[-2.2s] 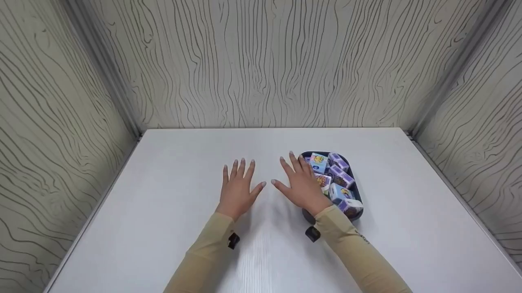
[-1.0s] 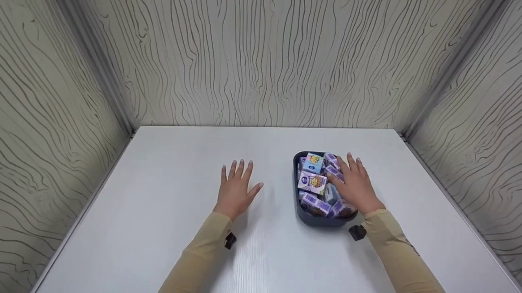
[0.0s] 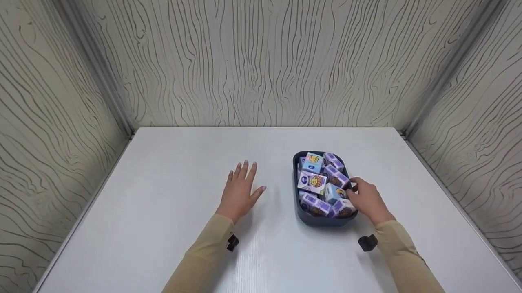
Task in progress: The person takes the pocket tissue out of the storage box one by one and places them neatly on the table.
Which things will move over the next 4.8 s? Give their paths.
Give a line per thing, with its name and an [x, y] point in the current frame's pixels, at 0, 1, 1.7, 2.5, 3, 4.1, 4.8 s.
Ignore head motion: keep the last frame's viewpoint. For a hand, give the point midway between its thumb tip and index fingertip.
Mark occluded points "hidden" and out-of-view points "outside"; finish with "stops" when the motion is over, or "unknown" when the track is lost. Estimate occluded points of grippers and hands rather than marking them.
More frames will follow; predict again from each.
purple tissue pack with yellow cartoon: [316, 204] [316, 204] [316, 204] [316, 206] [316, 206] [276, 190] [243, 194]
left hand: [266, 182] [291, 189] [308, 197] [318, 208] [316, 208] [278, 198] [252, 208]

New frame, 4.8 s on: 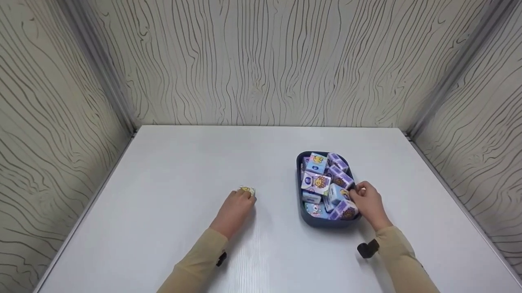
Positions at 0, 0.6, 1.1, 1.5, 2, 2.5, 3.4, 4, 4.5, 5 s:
purple tissue pack with yellow cartoon: [245, 194] [238, 188] [229, 175] [218, 167] [217, 165] [215, 167] stops
left hand: [255, 208] [248, 207] [241, 190] [233, 181] [231, 179] [241, 178] [319, 190] stops

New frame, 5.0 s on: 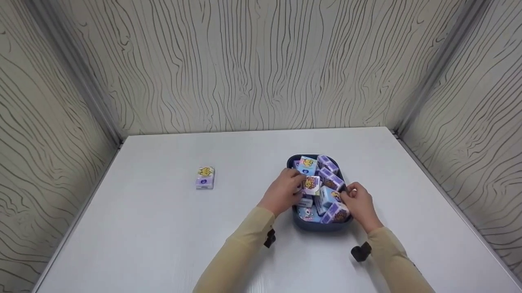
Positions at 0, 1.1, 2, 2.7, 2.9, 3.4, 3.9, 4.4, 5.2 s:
purple tissue pack with cartoon girl: [308, 184] [270, 182] [250, 186] [247, 182] [243, 179] [232, 175] [226, 174] [225, 173] [223, 177]
left hand: [310, 193] [273, 191] [258, 196] [256, 196] [251, 193] [244, 189] [237, 187] [237, 186] [297, 177]

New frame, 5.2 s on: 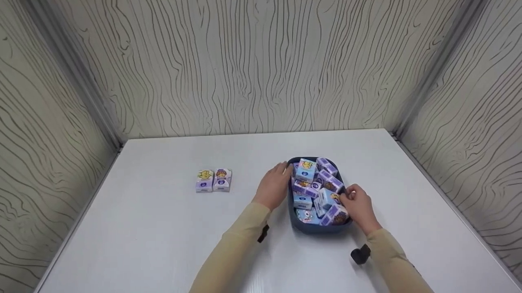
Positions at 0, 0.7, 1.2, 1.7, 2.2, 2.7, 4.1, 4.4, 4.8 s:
blue tissue pack with yellow cartoon: [305, 170] [304, 172] [303, 174] [305, 176] [305, 179] [276, 169] [240, 177] [236, 177] [234, 177]
left hand: [296, 180] [315, 192] [314, 189] [316, 193] [316, 195] [289, 183] [253, 193] [249, 191] [257, 190]

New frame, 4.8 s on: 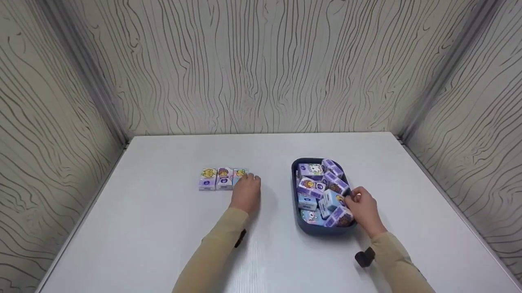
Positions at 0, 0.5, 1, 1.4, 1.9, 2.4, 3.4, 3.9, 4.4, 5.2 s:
purple tissue pack with yellow cartoon: [339, 216] [339, 216] [340, 218] [341, 219] [342, 220] [328, 218] [285, 205] [267, 199] [263, 180] [256, 174]
left hand: [262, 190] [306, 193] [353, 221] [351, 226] [347, 227] [329, 221] [279, 215] [277, 216] [274, 195] [268, 190]

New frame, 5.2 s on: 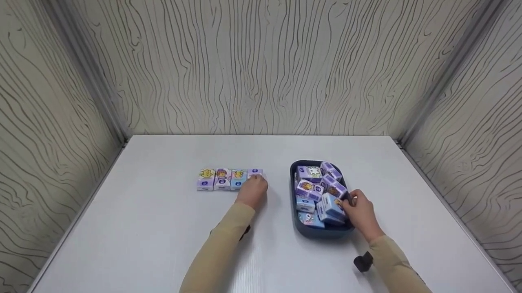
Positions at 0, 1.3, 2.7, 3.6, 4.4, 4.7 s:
blue tissue pack with yellow cartoon: [334, 207] [336, 208] [332, 203] [279, 187] [279, 194] [279, 185]
left hand: [266, 192] [336, 210] [329, 218] [286, 201] [287, 213] [289, 205]

